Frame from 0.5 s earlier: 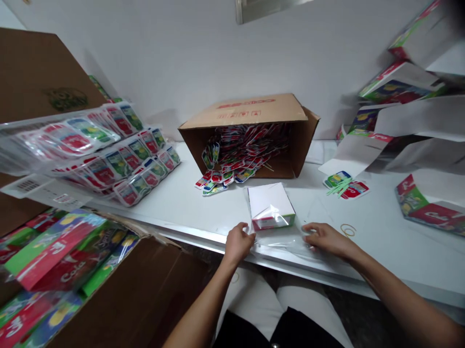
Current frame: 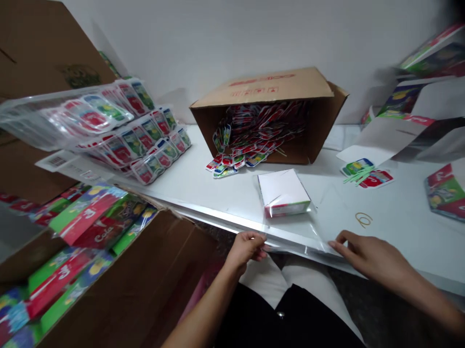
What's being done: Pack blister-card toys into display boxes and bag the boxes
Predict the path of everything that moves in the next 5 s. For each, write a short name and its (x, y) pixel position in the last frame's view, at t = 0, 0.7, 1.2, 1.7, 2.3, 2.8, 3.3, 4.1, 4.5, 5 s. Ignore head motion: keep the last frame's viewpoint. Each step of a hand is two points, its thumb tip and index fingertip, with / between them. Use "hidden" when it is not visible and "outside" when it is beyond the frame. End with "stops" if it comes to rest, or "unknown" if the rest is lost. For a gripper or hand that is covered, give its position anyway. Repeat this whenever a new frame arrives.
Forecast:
left hand: (268, 234)/(265, 242) (266, 242)/(269, 251) (263, 238)/(266, 242) (248, 227)/(259, 217) (269, 229)/(281, 222) (268, 218)/(274, 207) (256, 202)/(258, 200) (254, 196)/(252, 210) (242, 196)/(242, 199) (262, 191)/(264, 192)
right hand: (329, 242)/(336, 249) (267, 250)/(267, 254) (404, 200)/(389, 211) unknown

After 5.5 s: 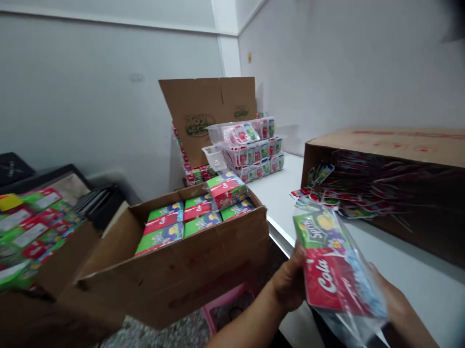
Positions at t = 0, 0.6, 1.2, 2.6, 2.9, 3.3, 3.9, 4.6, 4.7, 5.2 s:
closed display box in clear plastic bag: (336, 268) (165, 195) (190, 201) hidden hidden (215, 179) (215, 179) hidden hidden hidden
open empty display box: hidden hidden hidden hidden (371, 271) (323, 243) (305, 223) (316, 203) stops
bunch of red and green blister cards: hidden hidden hidden hidden hidden hidden (333, 203) (423, 253) (424, 261) (413, 264)
left hand: (303, 251)/(329, 246) (139, 190)/(156, 183) (190, 218)/(181, 196) (398, 283)/(394, 261) (350, 231)/(331, 211) (308, 218)/(309, 219) (293, 200)/(292, 200) (393, 269)/(368, 228) (400, 266)/(366, 224) (398, 272)/(391, 260)
right hand: (365, 274)/(341, 265) (268, 213)/(263, 203) (245, 202)/(249, 189) unknown

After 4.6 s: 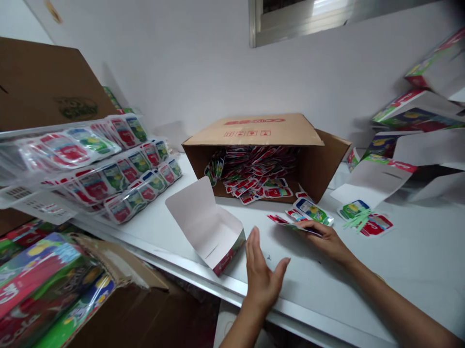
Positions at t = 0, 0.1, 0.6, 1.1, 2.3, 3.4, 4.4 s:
bunch of red and green blister cards: (292, 224) (294, 231) (291, 239) (289, 245) (285, 256) (283, 256) (294, 272)
left hand: (283, 259)/(259, 229) (286, 248)/(258, 219) (287, 251)/(280, 242) (289, 256)/(278, 243) (286, 264)/(284, 263) (281, 261)/(280, 263) (283, 272)/(290, 266)
right hand: (303, 232)/(298, 229) (305, 236)/(301, 233) (304, 241)/(299, 225) (301, 245)/(299, 237) (300, 227)/(298, 230) (313, 207)/(311, 210) (275, 241)/(293, 255)

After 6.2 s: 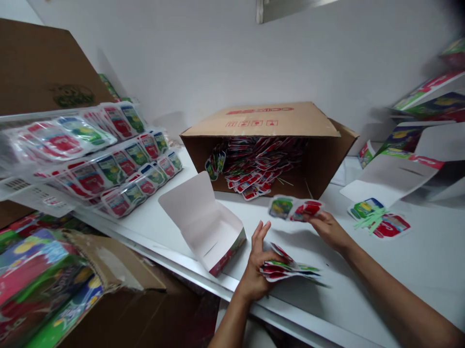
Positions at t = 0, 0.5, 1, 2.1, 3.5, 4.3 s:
bunch of red and green blister cards: (289, 268) (301, 279) (324, 293) (290, 266) (281, 260) (280, 255)
left hand: (293, 275)/(290, 265) (293, 278)/(298, 270) (308, 285)/(320, 280) (286, 271)/(279, 266) (276, 267)/(271, 262) (275, 266)/(271, 260)
right hand: (300, 216)/(293, 216) (313, 232)/(306, 234) (316, 239)/(304, 239) (282, 184)/(287, 185) (259, 190)/(254, 188) (297, 238)/(292, 241)

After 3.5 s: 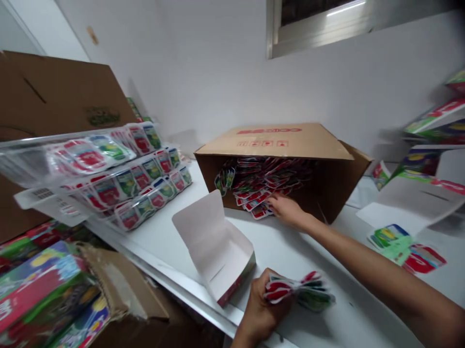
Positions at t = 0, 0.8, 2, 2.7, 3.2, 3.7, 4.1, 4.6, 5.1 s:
left hand: (293, 299)/(287, 293) (292, 299)/(287, 290) (295, 304)/(267, 256) (296, 302)/(287, 281) (294, 300)/(268, 254) (300, 316)/(291, 292) (299, 314)/(289, 289) (299, 312)/(289, 288) (300, 312)/(277, 261)
right hand: (271, 208)/(265, 205) (316, 266)/(309, 269) (281, 239)/(279, 246) (304, 237)/(300, 243) (324, 276)/(303, 264) (267, 213)/(263, 209) (272, 213)/(267, 212) (315, 263)/(301, 262) (297, 238)/(280, 227)

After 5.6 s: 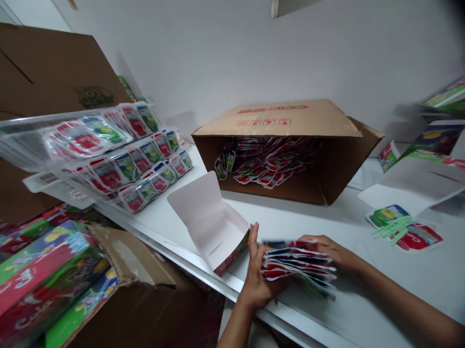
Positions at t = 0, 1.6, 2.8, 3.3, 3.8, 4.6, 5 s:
bunch of red and green blister cards: (299, 265) (298, 274) (302, 275) (301, 269) (306, 271) (305, 271) hidden
left hand: (291, 280)/(280, 261) (291, 287)/(282, 267) (297, 289)/(282, 270) (285, 274)/(276, 244) (290, 282)/(282, 269) (287, 271)/(279, 261) unknown
right hand: (305, 244)/(291, 248) (299, 250)/(300, 263) (304, 237)/(292, 256) (268, 199)/(263, 195) (296, 214)/(285, 226) (309, 237)/(295, 253) (279, 171)/(275, 173)

